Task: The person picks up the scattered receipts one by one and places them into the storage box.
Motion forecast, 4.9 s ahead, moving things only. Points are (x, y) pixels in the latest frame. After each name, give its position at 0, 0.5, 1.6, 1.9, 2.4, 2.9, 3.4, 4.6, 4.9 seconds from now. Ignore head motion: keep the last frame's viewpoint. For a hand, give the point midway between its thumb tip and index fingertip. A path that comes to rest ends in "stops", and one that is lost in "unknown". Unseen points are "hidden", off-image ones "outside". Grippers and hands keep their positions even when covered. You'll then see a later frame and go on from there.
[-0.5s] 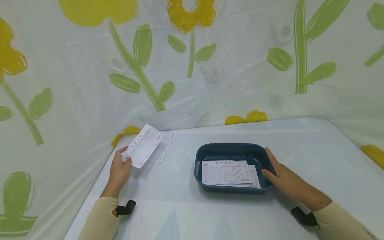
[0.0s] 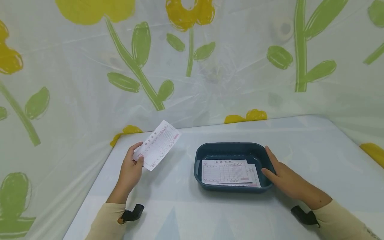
white receipt with pink print: (157, 145) (169, 147) (210, 149) (221, 153) (227, 162) (228, 166) (226, 165) (228, 169) (229, 169)
left hand: (139, 150) (151, 150) (189, 145) (202, 146) (210, 152) (212, 154) (211, 156) (213, 161) (214, 163)

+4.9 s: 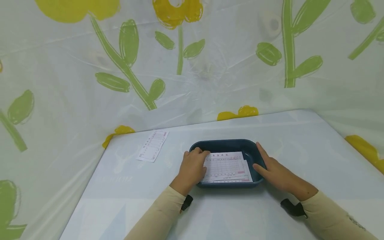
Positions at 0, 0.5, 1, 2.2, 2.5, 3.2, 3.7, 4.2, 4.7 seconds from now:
left hand: (207, 160) (209, 157) (180, 141) (143, 151) (143, 152) (143, 152) (142, 151) (139, 149) (141, 142)

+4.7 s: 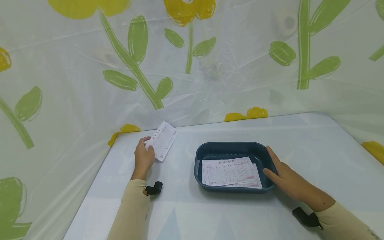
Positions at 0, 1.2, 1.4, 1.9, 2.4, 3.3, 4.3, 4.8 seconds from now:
white receipt with pink print: (161, 141) (178, 137) (179, 136) (190, 137) (199, 141) (219, 156) (228, 163) (230, 165)
left hand: (147, 142) (159, 133) (161, 132) (169, 133) (179, 135) (200, 146) (212, 152) (215, 154)

